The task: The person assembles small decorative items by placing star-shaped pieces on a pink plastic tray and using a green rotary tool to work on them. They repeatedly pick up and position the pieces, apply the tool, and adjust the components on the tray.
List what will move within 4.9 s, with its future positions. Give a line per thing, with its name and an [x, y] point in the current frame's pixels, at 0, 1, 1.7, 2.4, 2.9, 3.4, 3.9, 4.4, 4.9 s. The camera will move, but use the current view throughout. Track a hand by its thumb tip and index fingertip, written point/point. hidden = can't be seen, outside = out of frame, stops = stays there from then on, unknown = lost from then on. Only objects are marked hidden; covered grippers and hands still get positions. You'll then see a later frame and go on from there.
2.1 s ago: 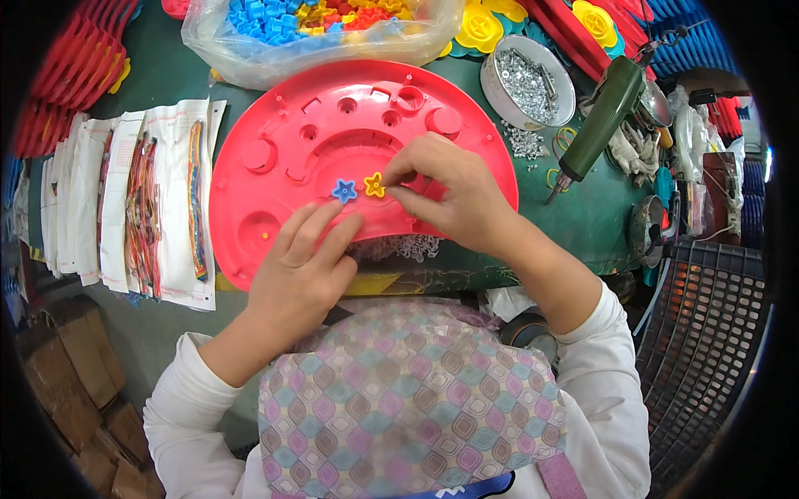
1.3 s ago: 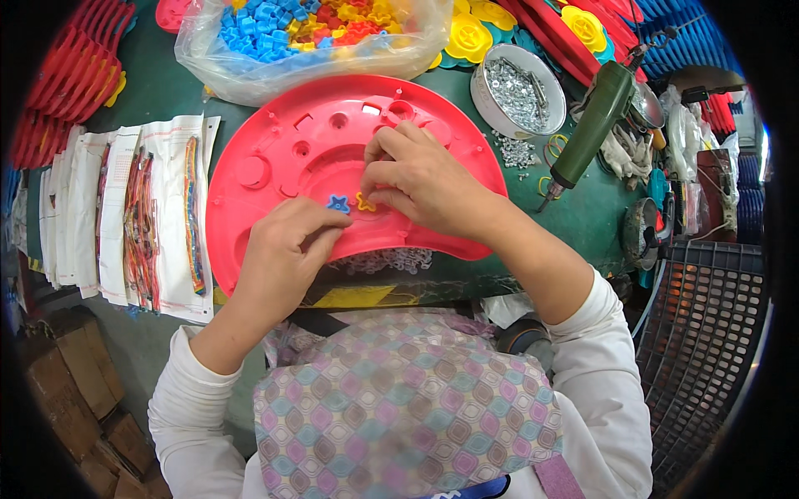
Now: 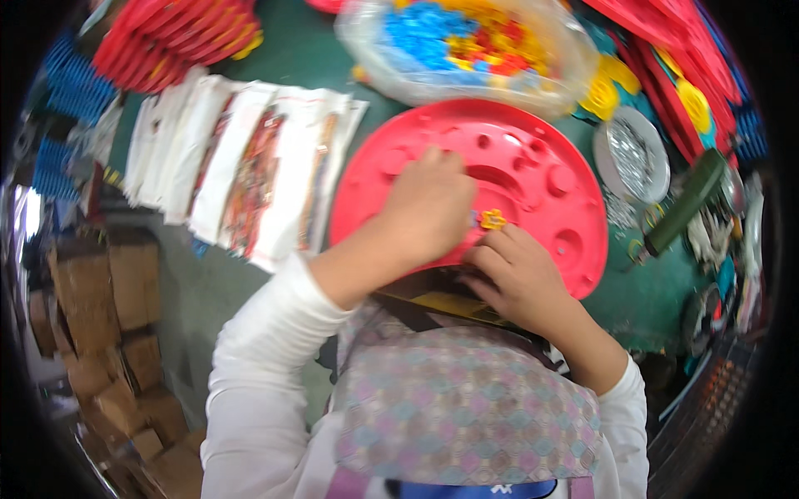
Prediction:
brown circuit strip with wires: [255, 177] [255, 177] [255, 177] [255, 177] [255, 177] [230, 158] [259, 183] [328, 76] [368, 189]
brown circuit strip with wires: hidden [255, 172] [251, 192] [218, 178] [214, 175] [139, 221] [212, 187] [164, 227] [202, 166]
left hand: [457, 207]/[450, 204] [288, 202]/[279, 194] [236, 185]/[226, 176] [213, 191]/[212, 197] [211, 198]/[216, 201] [142, 232]/[157, 225] [191, 221]/[206, 223] [131, 221]/[141, 213] [195, 193]/[176, 187]
right hand: [467, 280]/[472, 266] [428, 258]/[415, 238] [279, 131]/[278, 125] [233, 143]/[242, 144] [282, 126]/[279, 126] [255, 109]/[250, 97] [297, 93]/[302, 99] [460, 78]/[439, 63] [423, 251]/[413, 241]

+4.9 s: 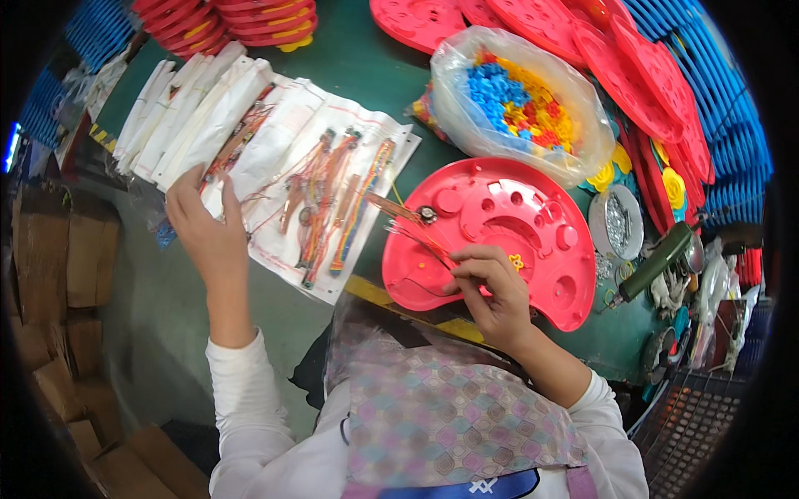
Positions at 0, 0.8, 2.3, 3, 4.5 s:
green electric screwdriver: [654, 262] [654, 262] [654, 262] [657, 316] [611, 339]
brown circuit strip with wires: [406, 218] hidden [483, 259] [483, 257] [493, 254]
brown circuit strip with wires: [227, 152] [251, 159] stops
left hand: [219, 180]/[200, 166] [469, 236]/[473, 217] [486, 264]/[491, 253] [484, 261]/[490, 251] [492, 257]/[497, 250]
right hand: [457, 283]/[454, 273] [433, 319]/[434, 303] [657, 272]/[680, 271] [690, 347]/[661, 271] [613, 388]/[581, 281]

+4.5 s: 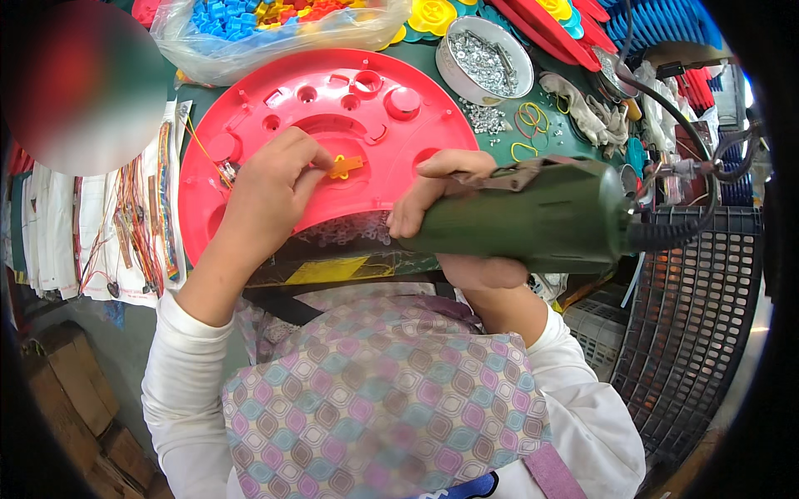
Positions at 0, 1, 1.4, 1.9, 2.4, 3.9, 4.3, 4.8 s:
green electric screwdriver: [512, 217] [521, 170] [508, 146] [509, 143] [509, 138] [499, 124] [479, 124] [490, 112]
left hand: [318, 173]/[318, 162] [339, 208]/[332, 186] [330, 198]/[327, 190] [330, 198]/[323, 190] [333, 196]/[326, 188] [327, 192]/[324, 181] [319, 193]/[306, 183] [326, 190]/[317, 179]
right hand: [547, 297]/[431, 149] [613, 291]/[471, 63] [601, 269]/[447, 58] [595, 268]/[442, 58] [585, 261]/[434, 65] [587, 225]/[408, 59] [531, 192]/[360, 73] [590, 214]/[397, 56]

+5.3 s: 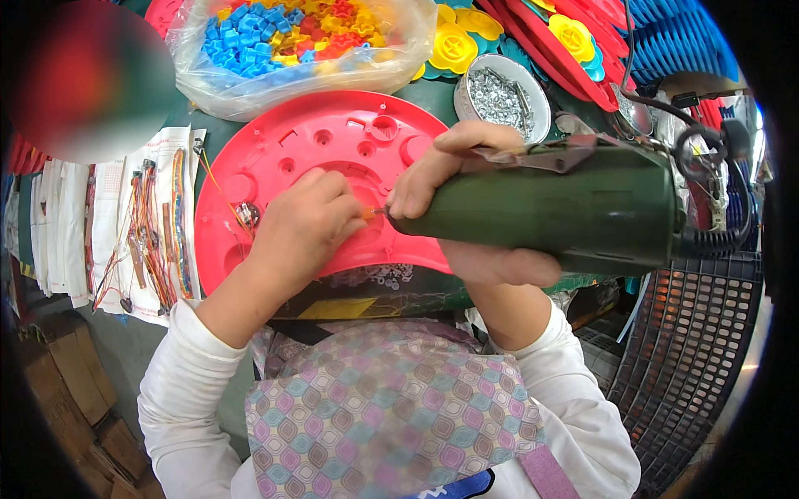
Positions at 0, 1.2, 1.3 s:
green electric screwdriver: [534, 206] [436, 319] [432, 319]
brown circuit strip with wires: [365, 215] [323, 242] [323, 242]
left hand: [359, 225]/[347, 218] [294, 257]/[294, 246] [295, 256]/[295, 245]
right hand: [591, 300]/[427, 125] [405, 382]/[355, 241] [387, 377]/[348, 242]

